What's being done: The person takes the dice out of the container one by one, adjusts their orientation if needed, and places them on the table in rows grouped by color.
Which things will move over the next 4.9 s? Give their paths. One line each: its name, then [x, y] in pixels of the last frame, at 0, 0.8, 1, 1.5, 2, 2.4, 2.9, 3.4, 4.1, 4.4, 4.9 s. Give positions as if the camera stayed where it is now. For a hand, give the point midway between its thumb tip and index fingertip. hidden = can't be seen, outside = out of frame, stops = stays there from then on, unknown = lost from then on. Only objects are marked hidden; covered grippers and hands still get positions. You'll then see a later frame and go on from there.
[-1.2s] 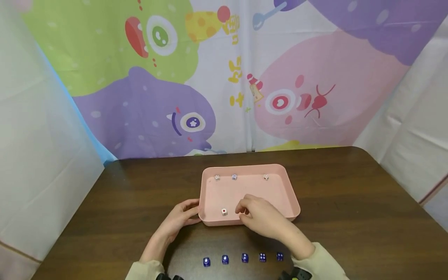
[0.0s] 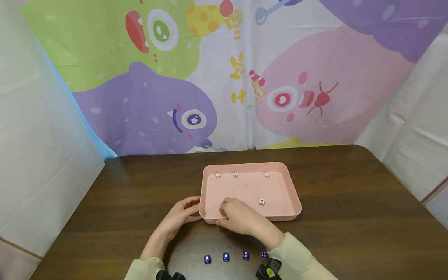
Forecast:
white die: hidden [218, 223] [217, 233] [213, 258] [208, 279] stops
right hand: [218, 215] [215, 219] [214, 227] [209, 252] [205, 277] outside [211, 261] [231, 221] [247, 200] [250, 201] [254, 201]

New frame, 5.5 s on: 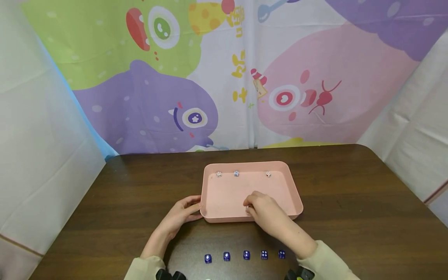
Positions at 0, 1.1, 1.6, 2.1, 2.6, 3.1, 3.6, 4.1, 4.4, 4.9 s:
white die: [247, 208] [227, 253] [224, 272] [225, 276] stops
right hand: [242, 203] [220, 250] [218, 268] [220, 271] [223, 262] [237, 222] [258, 185] [260, 176] [261, 175] [263, 175]

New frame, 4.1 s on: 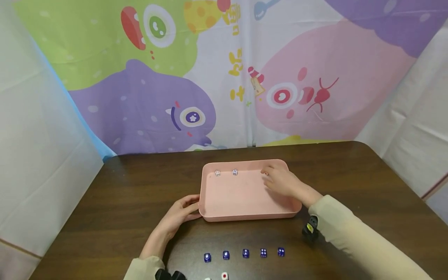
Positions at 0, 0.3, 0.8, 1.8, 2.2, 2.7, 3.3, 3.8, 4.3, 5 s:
white die: [267, 173] [266, 174] [267, 173] [266, 179] [263, 184] [252, 207] [248, 232] [243, 258] [243, 270] [243, 270]
right hand: [258, 175] [260, 174] [262, 173] [262, 176] [256, 183] [246, 203] [241, 231] [237, 256] [238, 266] [237, 267]

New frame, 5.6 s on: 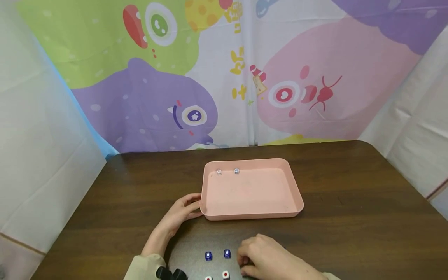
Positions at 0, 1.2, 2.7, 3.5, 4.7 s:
white die: [237, 171] [237, 171] hidden [239, 182] [253, 194]
right hand: [238, 263] [232, 194] [234, 178] [234, 180] [248, 192]

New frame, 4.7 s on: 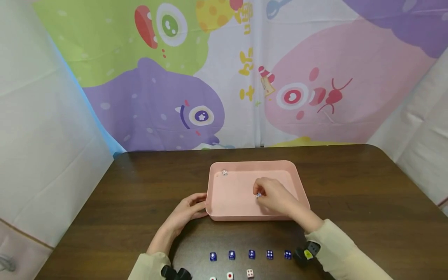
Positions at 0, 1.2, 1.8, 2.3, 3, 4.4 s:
white die: [259, 195] [269, 235] [270, 257] [269, 270] stops
right hand: [254, 193] [262, 232] [263, 253] [264, 266] [261, 261] [234, 182]

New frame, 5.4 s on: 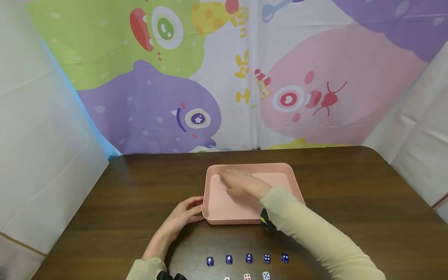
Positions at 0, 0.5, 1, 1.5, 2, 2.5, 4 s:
white die: hidden hidden hidden [240, 191] [250, 198] [259, 213] hidden
right hand: [220, 178] [222, 180] [230, 183] [238, 187] [245, 195] [254, 208] unknown

